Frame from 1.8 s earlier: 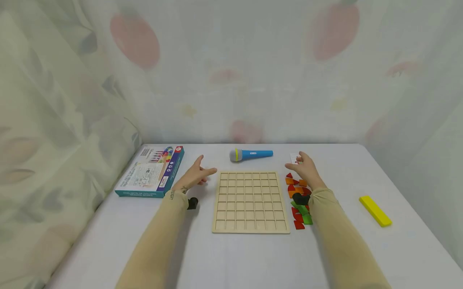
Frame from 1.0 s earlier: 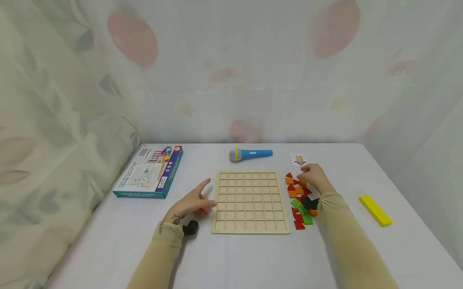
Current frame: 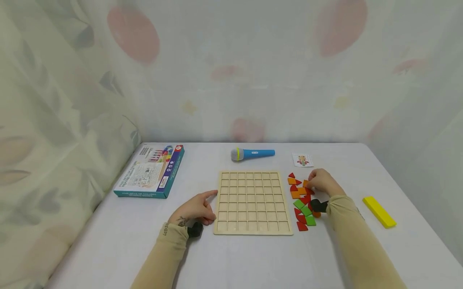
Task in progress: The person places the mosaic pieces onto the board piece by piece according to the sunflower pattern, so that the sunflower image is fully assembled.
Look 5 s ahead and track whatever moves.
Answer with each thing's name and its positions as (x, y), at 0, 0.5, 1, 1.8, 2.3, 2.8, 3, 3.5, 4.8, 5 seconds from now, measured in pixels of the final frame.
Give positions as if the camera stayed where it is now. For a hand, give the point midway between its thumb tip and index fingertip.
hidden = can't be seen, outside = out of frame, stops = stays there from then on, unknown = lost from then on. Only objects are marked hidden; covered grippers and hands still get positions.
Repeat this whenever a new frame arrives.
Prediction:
orange square tile: (306, 184) (266, 171) (252, 181) stops
red triangle tile: (292, 175) (292, 175) (292, 175) (292, 175) (292, 175) (290, 175) (289, 174) (251, 174) (241, 182) (242, 182)
right hand: (304, 185) (265, 172) (249, 180) (245, 181) (282, 168) (287, 176) (286, 174) (247, 174) (236, 180) (243, 173)

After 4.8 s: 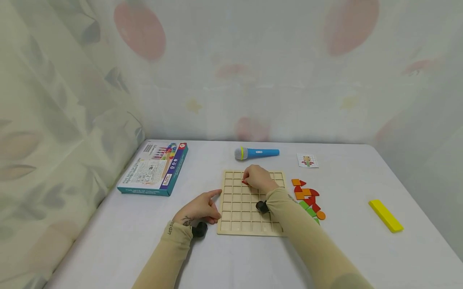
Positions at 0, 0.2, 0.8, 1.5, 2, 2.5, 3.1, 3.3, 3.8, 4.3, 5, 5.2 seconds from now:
red triangle tile: (303, 183) (303, 183) (302, 183) (297, 175) (265, 178) (261, 182) stops
orange round tile: (321, 215) (321, 215) (321, 215) (321, 215) (321, 215) (321, 215) (321, 215) (321, 215) (321, 215) (321, 214) (313, 205) (284, 193)
right hand: (240, 180) (246, 172) (295, 179) (292, 175) (262, 180) (256, 182) (258, 180) (266, 171) (298, 185) (319, 214) (307, 207) (280, 194)

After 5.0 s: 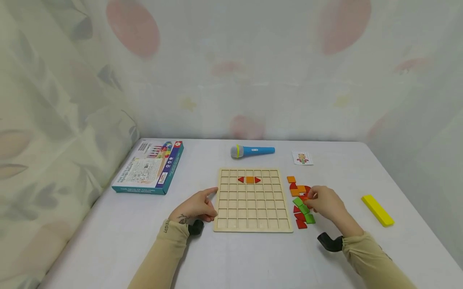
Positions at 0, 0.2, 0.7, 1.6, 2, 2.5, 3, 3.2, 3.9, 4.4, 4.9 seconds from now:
orange round tile: (307, 202) (280, 190) (253, 188) stops
orange square tile: (292, 179) (292, 179) (292, 179) (292, 179) (292, 179) (292, 179) (291, 178) (292, 179) (243, 182) (242, 186) (241, 187)
right hand: (301, 204) (276, 191) (247, 186) (244, 188) (251, 177) (286, 172) (286, 180) (287, 180) (239, 182) (236, 185) (237, 187)

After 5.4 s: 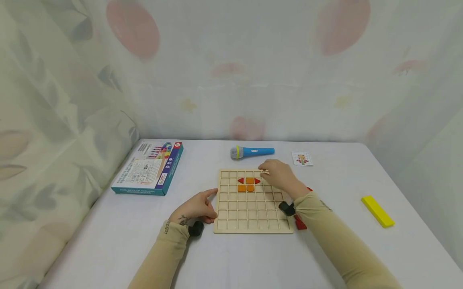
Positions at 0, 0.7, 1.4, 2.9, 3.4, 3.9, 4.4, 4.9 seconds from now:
orange square tile: (301, 190) (300, 190) (293, 181) (259, 188) stops
orange square tile: (294, 194) (294, 194) (294, 194) (294, 194) (294, 194) (293, 194) (292, 192) (282, 186)
right hand: (255, 174) (295, 189) (288, 183) (253, 187) (280, 176) (292, 196) (290, 196) (277, 184)

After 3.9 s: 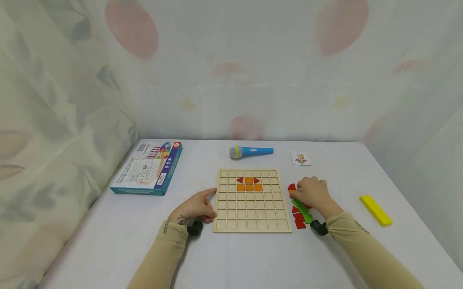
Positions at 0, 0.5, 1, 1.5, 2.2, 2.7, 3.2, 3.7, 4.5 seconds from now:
orange square tile: (292, 193) (291, 191) (281, 185) (252, 195) stops
right hand: (291, 195) (289, 195) (276, 183) (247, 191) (245, 194) (246, 194) (281, 181) (303, 195) (297, 194)

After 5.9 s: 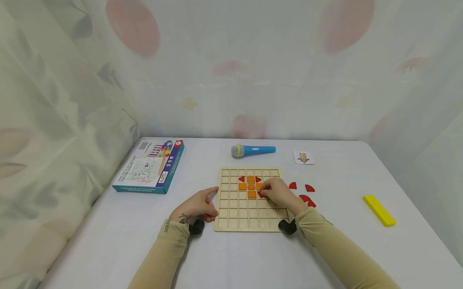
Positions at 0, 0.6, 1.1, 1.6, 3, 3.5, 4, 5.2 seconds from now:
red triangle tile: (297, 208) (297, 208) (297, 208) (297, 208) (297, 206) (296, 197) (271, 186) (242, 194)
right hand: (256, 194) (264, 181) (289, 197) (292, 210) (294, 210) (294, 201) (265, 185) (237, 195)

